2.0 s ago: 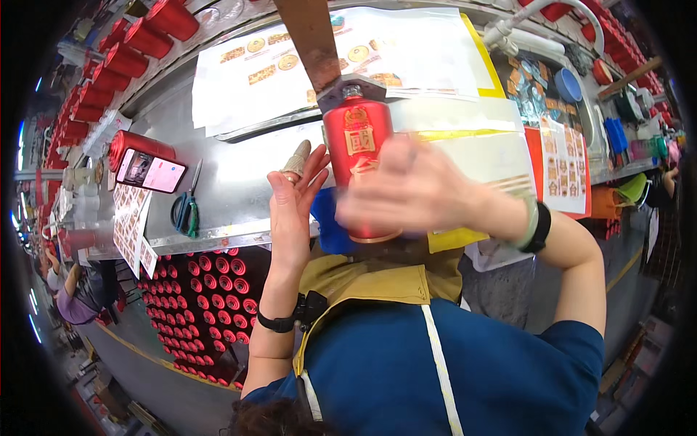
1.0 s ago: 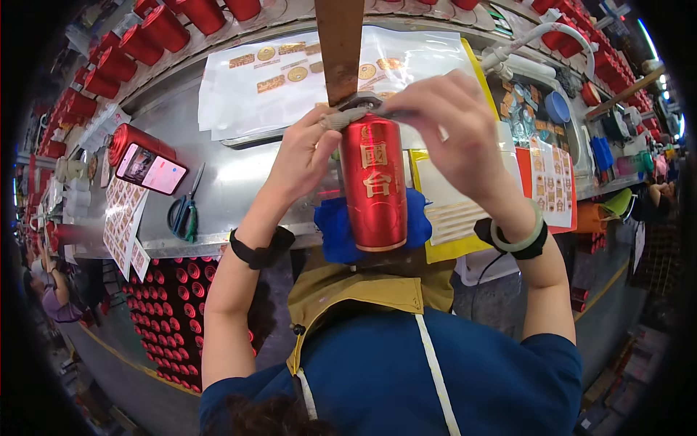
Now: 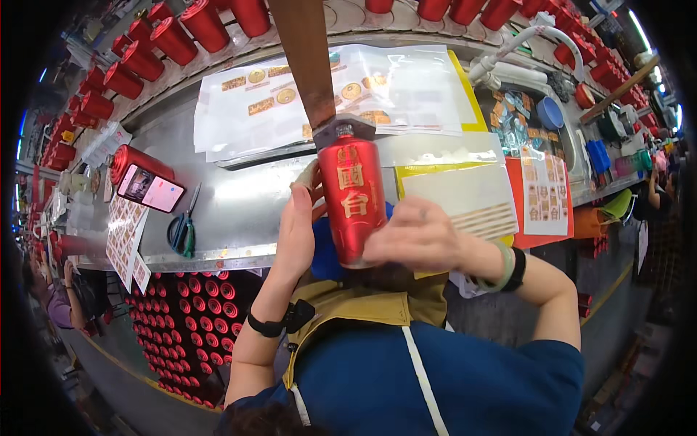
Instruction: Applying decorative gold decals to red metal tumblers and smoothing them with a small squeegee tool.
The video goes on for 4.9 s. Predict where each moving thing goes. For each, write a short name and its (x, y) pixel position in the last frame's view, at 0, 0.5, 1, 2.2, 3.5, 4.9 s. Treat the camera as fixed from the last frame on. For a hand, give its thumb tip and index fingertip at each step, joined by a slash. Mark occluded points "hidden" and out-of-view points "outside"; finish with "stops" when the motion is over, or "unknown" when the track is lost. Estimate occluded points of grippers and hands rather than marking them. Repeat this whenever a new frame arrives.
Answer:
red metal bottle with gold characters: (355, 198) (357, 198) (365, 199) (350, 202) (352, 215) (352, 215)
small dark squeegee: hidden hidden hidden (515, 76) (544, 182) (429, 244)
gold decal strip with round medallion: hidden hidden hidden (478, 74) (483, 181) (388, 245)
left hand: (293, 181)/(318, 160) (375, 209)/(324, 160) (389, 215)/(316, 162) (372, 208)/(322, 158) (441, 149)/(449, 132) (369, 252)/(372, 214)
right hand: (386, 244)/(375, 253) (339, 70)/(360, 68) (321, 60)/(327, 51) (493, 78)/(492, 68) (545, 139)/(500, 152) (386, 275)/(396, 254)

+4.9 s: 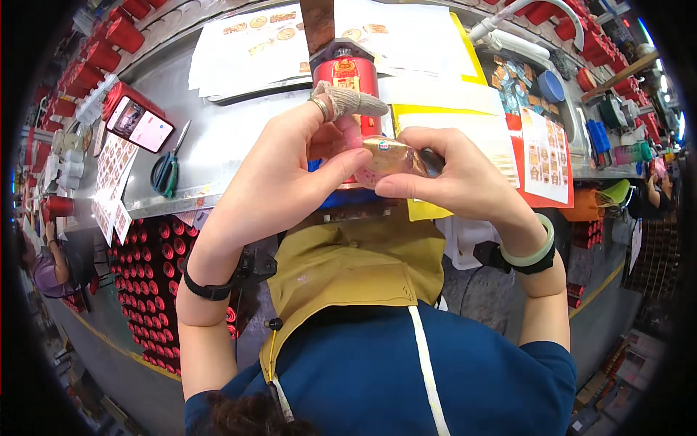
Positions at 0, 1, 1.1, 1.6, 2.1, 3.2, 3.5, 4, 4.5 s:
small dark squeegee: (431, 161) (431, 170) (433, 174) (419, 151) (420, 153) (510, 113) (519, 77) (530, 81) (547, 86)
gold decal strip with round medallion: (386, 156) (364, 167) (365, 180) (357, 160) (356, 158) (460, 71) (483, 47) (487, 84) (497, 54)
left hand: (364, 156)/(369, 118) (342, 171)/(349, 126) (342, 186)/(348, 142) (328, 170)/(326, 133) (316, 149)/(313, 124) (386, 108)/(369, 59) (389, 93)/(361, 35) (356, 111)/(338, 62) (424, 59)/(416, 29)
right hand: (382, 193)/(393, 175) (394, 205)/(392, 188) (395, 191)/(395, 193) (383, 155)/(394, 153) (384, 154)/(389, 154) (488, 70)/(479, 84) (500, 46)/(497, 55) (490, 81)/(499, 84) (510, 44)/(504, 48)

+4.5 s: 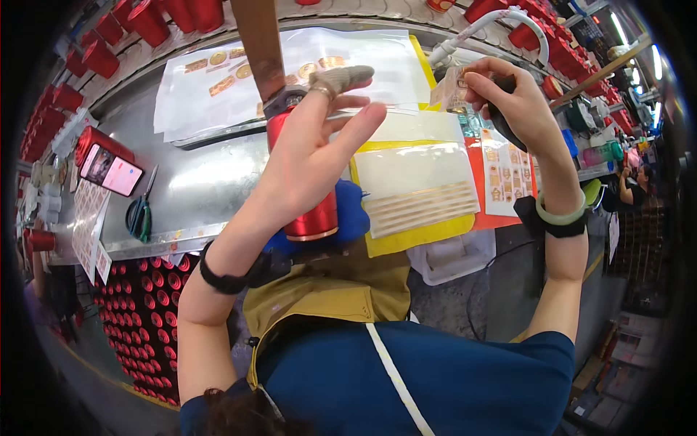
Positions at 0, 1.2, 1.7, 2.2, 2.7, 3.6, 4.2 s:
small dark squeegee: (505, 118) (379, 197) stops
gold decal strip with round medallion: (453, 87) (312, 200) stops
left hand: (370, 114)/(365, 75) (279, 201)/(271, 172) (281, 204)/(273, 171) (276, 201)/(272, 174) (283, 207)/(274, 176) stops
right hand: (467, 77)/(461, 80) (346, 196)/(346, 193) (341, 196)/(342, 197) stops

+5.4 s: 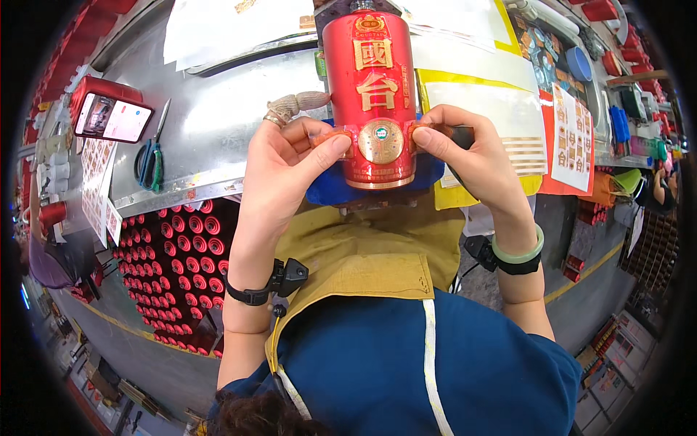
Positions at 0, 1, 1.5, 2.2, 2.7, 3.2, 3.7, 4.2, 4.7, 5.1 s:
small dark squeegee: (461, 142) hidden hidden hidden (452, 150) (452, 148) (453, 151) (453, 151) (449, 152) (443, 150)
gold decal strip with round medallion: (380, 141) (392, 138) (380, 139) (379, 138) (343, 140) stops
left hand: (344, 140)/(326, 104) (392, 207)/(339, 130) (389, 172)/(334, 81) (389, 169)/(319, 75) (379, 183)/(330, 93) (356, 139)/(318, 80) (373, 138)/(336, 77) (365, 128)/(339, 77) stops
right hand: (412, 133)/(414, 137) (381, 180)/(423, 91) (383, 189)/(423, 92) (426, 99)/(377, 75) (457, 127)/(443, 117) (413, 138)/(431, 134) (420, 132)/(435, 133) (419, 132)/(434, 132) (416, 134)/(432, 133) (412, 135)/(427, 133)

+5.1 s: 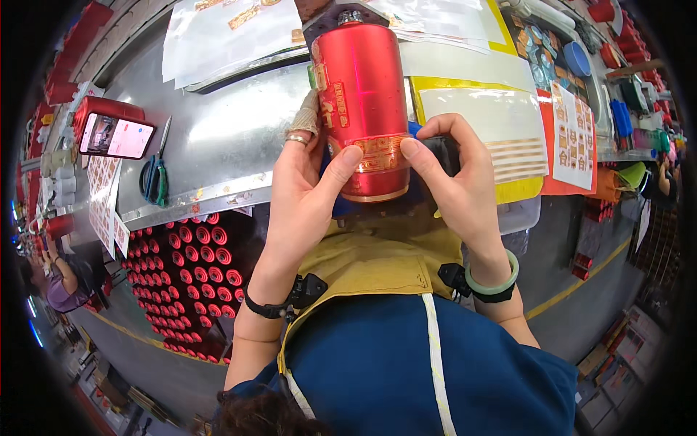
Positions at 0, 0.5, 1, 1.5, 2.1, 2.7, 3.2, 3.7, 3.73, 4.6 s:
small dark squeegee: (438, 159) (434, 151) (416, 169) (446, 147) (458, 134) (473, 119) (435, 152) (430, 159) (431, 159) (411, 170)
gold decal strip with round medallion: (339, 153) (337, 153) (336, 154) (340, 157) (336, 152) (355, 152) stops
right hand: (406, 146)/(421, 143) (435, 141)/(440, 116) (419, 147)/(428, 126) (451, 128)/(453, 111) (395, 175)/(376, 163) (476, 120)/(480, 96) (445, 140)/(435, 114) (437, 146)/(440, 117) (437, 145)/(439, 117) (415, 155)/(422, 129)

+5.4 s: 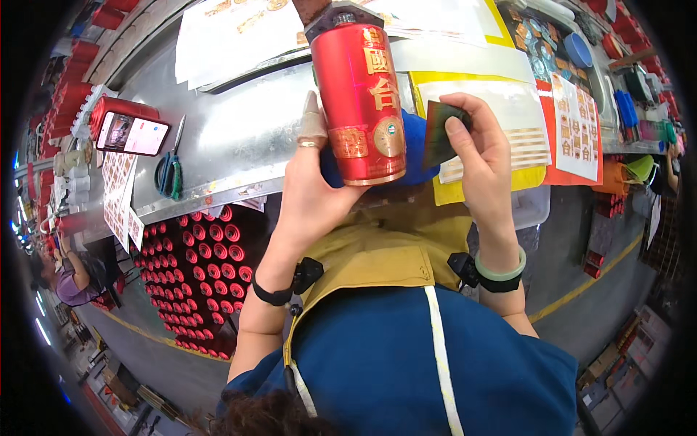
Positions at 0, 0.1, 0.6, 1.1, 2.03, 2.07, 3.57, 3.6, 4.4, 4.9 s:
small dark squeegee: (444, 131) (441, 133) (440, 133) (433, 133) stops
left hand: (371, 168)/(318, 99) (370, 174)/(324, 100) (330, 145)/(316, 92) (335, 143)/(322, 93) (347, 147)/(325, 100) (351, 149)/(328, 99) (338, 145)/(315, 98) stops
right hand: (451, 121)/(443, 102) (443, 121)/(436, 101) (399, 132)/(404, 98) (388, 137)/(397, 97) (393, 138)/(394, 101) (394, 139)/(394, 102) (387, 142)/(394, 100) stops

